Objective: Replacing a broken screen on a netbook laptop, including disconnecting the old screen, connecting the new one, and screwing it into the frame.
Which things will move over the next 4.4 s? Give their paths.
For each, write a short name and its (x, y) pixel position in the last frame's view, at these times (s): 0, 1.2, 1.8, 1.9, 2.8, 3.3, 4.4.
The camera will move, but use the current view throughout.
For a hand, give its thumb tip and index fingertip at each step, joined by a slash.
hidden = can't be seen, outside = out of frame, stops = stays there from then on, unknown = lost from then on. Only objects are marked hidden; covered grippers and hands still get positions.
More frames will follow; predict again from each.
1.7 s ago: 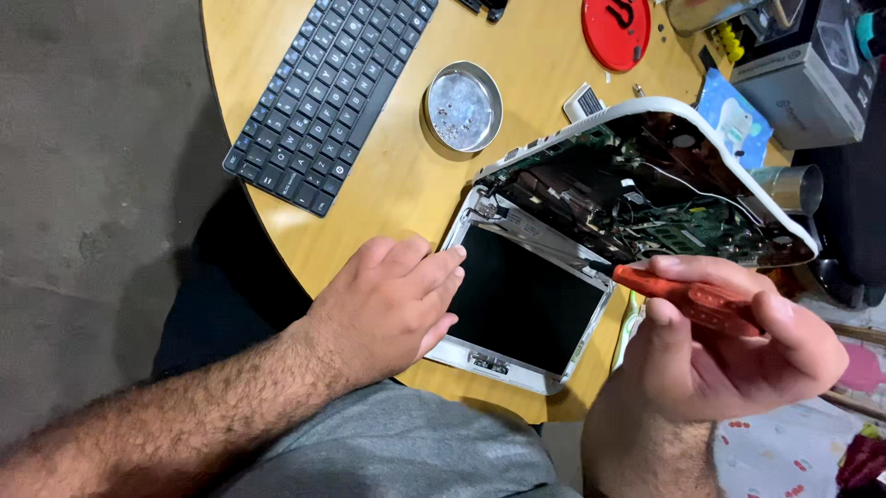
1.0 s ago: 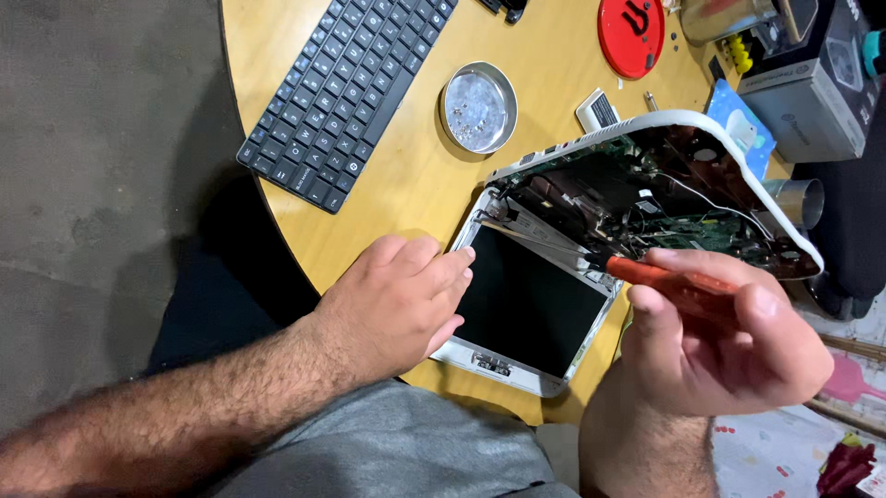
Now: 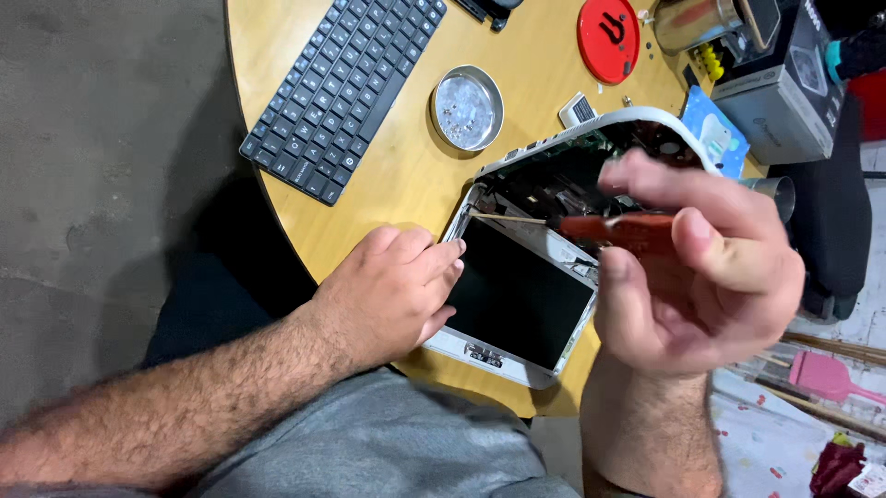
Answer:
orange-handled screwdriver: (576, 227) (573, 228) (581, 219) (576, 219) (575, 224) (577, 216) (605, 224)
right hand: (619, 241)/(688, 219) (636, 248)/(681, 217) (604, 226)/(698, 209) (628, 234)/(696, 206) (608, 233)/(694, 224) (608, 216)/(700, 208) (637, 229)/(734, 210)

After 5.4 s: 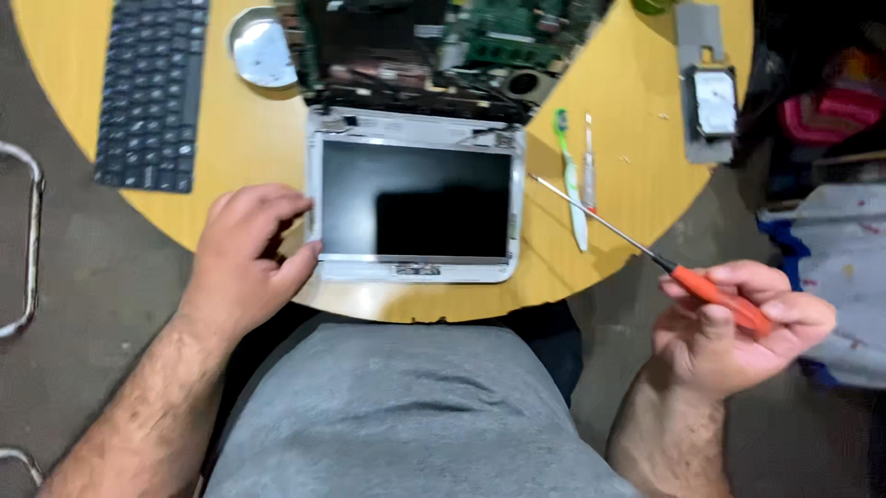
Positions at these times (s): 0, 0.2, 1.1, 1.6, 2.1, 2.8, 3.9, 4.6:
orange-handled screwdriver: (680, 274) (673, 274) (547, 242) stops
left hand: (316, 246)/(311, 203) (319, 253)/(315, 220) (319, 252)/(316, 224) (319, 215)/(316, 200) (327, 220)/(318, 203) (326, 224)/(317, 202) (316, 226)/(309, 201) (382, 274)/(377, 250)
right hand: (714, 309)/(771, 313) (684, 308)/(745, 325) (519, 289)/(542, 288) (515, 234)/(534, 189) (506, 219)/(526, 176) (509, 204)/(519, 164) (635, 160)/(629, 163) (622, 233)/(614, 249)

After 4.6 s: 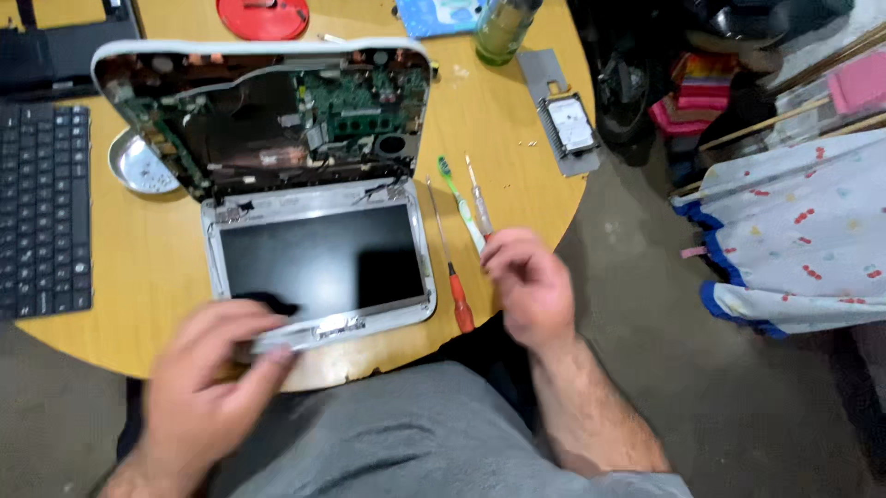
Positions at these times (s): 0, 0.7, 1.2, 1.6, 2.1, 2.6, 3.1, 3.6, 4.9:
orange-handled screwdriver: (453, 274) (453, 274) (453, 274) (453, 274) (453, 274) (453, 274) (453, 274) (453, 274) (559, 385)
tiny metal screw: hidden hidden hidden hidden hidden hidden hidden (351, 378) (321, 386)
left hand: (288, 348)/(282, 326) (373, 374)/(373, 385) (362, 367)/(366, 374) (369, 380)/(370, 385) (369, 389)/(372, 393) (369, 372)/(374, 382) (367, 377)/(365, 388) (345, 382)/(345, 387) (315, 388)/(314, 396)
right hand: (497, 261)/(494, 277) (371, 392)/(364, 384) (367, 387)/(347, 371) (375, 388)/(357, 383) (381, 389)/(369, 390) (367, 382)/(387, 398) (363, 389)/(394, 404) (438, 340)/(428, 338) (608, 417)/(586, 353)

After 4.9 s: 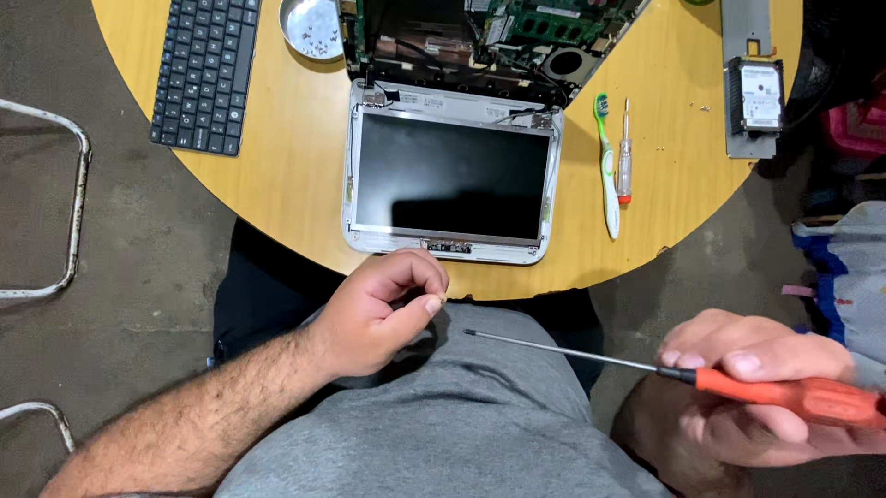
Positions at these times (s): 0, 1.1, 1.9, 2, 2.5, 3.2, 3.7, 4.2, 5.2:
orange-handled screwdriver: (703, 379) (668, 355) (662, 328) (619, 305) (405, 229) (361, 218) (315, 219) (327, 271) (334, 287)
tiny metal screw: (444, 297) (450, 315) (449, 278) (427, 262) (281, 218) (255, 209) (225, 212) (256, 218) (263, 215)
left hand: (436, 298)/(432, 305) (444, 310)/(440, 313) (341, 235)/(344, 221) (321, 231)/(320, 215) (347, 256)/(347, 232) (346, 256)/(344, 229) (344, 260)/(344, 234) (345, 265)/(341, 234) (339, 259)/(333, 229)
right hand: (785, 433)/(764, 357) (731, 402)/(855, 368) (704, 355)/(848, 352) (672, 330)/(778, 320) (431, 248)/(443, 213) (387, 236)/(364, 188) (362, 237)/(298, 197) (366, 334)/(320, 336) (369, 355)/(354, 322)

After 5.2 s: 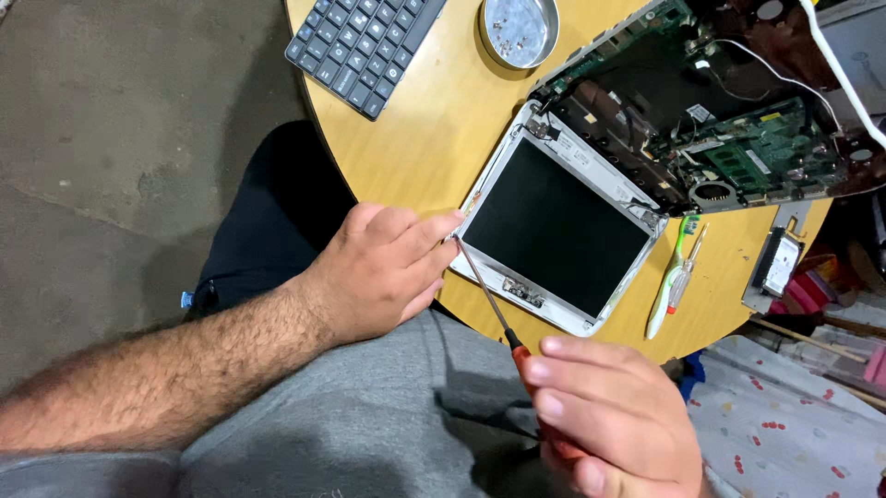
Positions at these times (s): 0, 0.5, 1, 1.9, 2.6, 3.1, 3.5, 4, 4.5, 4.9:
orange-handled screwdriver: (522, 356) (551, 328) (553, 288) (577, 273) (549, 275) (529, 261) (530, 261) (550, 259) (545, 263) (554, 262)
tiny metal screw: (455, 237) (456, 233) (459, 237) (465, 241) (457, 240) (458, 242) (465, 244) (469, 244) stops
left hand: (442, 276)/(455, 246) (444, 278)/(458, 245) (443, 260)/(457, 237) (452, 258)/(464, 218) (457, 245)/(449, 228) (450, 253)/(482, 201) (441, 248)/(478, 195) stops
right hand: (589, 466)/(547, 407) (546, 401)/(657, 417) (638, 375)/(639, 349) (624, 301)/(657, 307) (639, 330)/(645, 285) (587, 298)/(625, 279) (580, 291)/(620, 275) (553, 308)/(632, 275) (578, 285)/(647, 284) (597, 286)/(647, 270)

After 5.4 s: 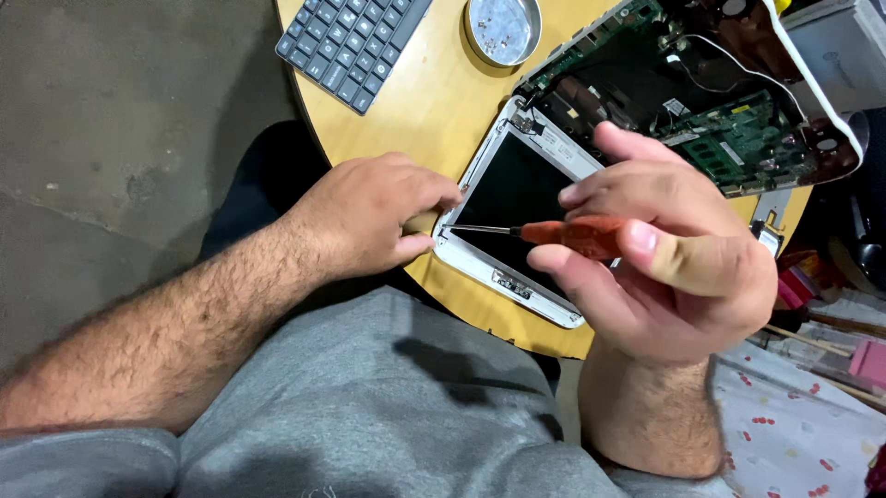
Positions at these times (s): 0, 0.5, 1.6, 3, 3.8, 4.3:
orange-handled screwdriver: (533, 232) (527, 235) (546, 269) (741, 337) (804, 450) (844, 450)
tiny metal screw: (450, 227) (454, 229) (477, 247) hidden hidden hidden
left hand: (433, 247)/(452, 207) (433, 247)/(457, 204) (439, 268)/(451, 230) (460, 268)/(462, 232) (437, 219)/(448, 206) (481, 255)/(483, 242)
right hand: (533, 261)/(629, 236) (560, 256)/(614, 236) (551, 289)/(625, 278) (754, 369)/outside (823, 478)/outside (872, 489)/(878, 493)

